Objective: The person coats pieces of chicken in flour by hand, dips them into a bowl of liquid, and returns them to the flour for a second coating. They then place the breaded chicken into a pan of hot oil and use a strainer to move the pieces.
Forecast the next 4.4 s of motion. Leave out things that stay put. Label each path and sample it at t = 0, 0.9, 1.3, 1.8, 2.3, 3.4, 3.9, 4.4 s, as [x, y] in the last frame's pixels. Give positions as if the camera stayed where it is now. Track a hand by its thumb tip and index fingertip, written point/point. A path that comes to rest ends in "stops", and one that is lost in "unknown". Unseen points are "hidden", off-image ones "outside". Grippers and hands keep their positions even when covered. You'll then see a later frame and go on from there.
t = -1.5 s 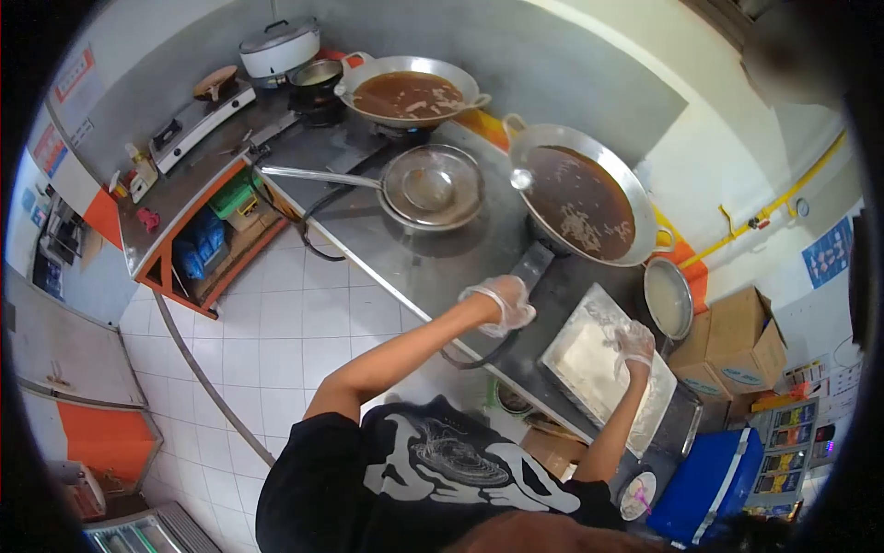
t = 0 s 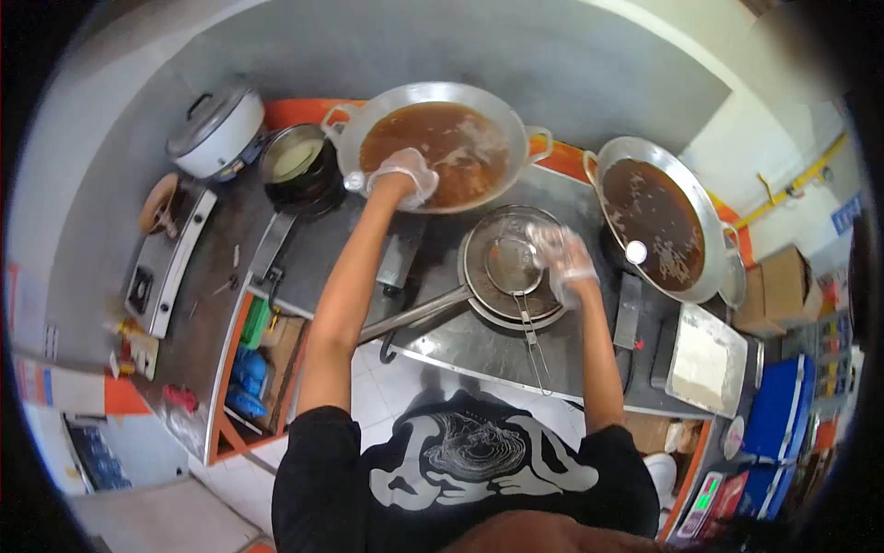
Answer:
left hand: [427, 179]/[416, 175] [593, 297]/[590, 291] [661, 381]/[657, 379] [707, 375]/[705, 375] [725, 364]/[720, 371] [704, 358]/[706, 354] [708, 358]/[703, 353] [722, 404]/[723, 388]
right hand: [550, 254]/[542, 238] [590, 382]/[588, 377] [663, 387]/[661, 384] [703, 380]/[697, 373] [703, 347]/[700, 341] [701, 366]/[702, 358] [713, 367]/[722, 354] [712, 371]/[722, 356]

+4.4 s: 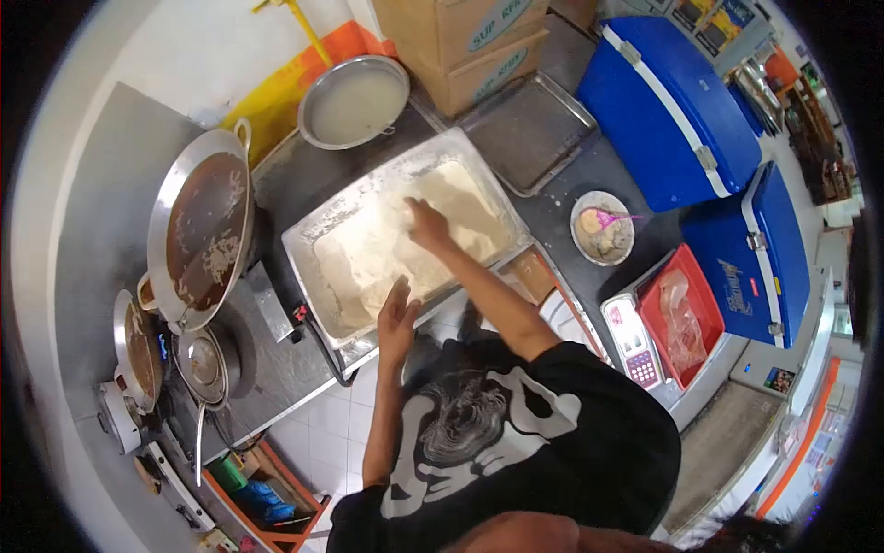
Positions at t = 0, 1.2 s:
rectangular metal tray of flour: [405, 236] [441, 403]
left hand: [409, 299]/[394, 277] [349, 444]/[350, 431]
right hand: [411, 234]/[406, 204] [544, 367]/[545, 361]

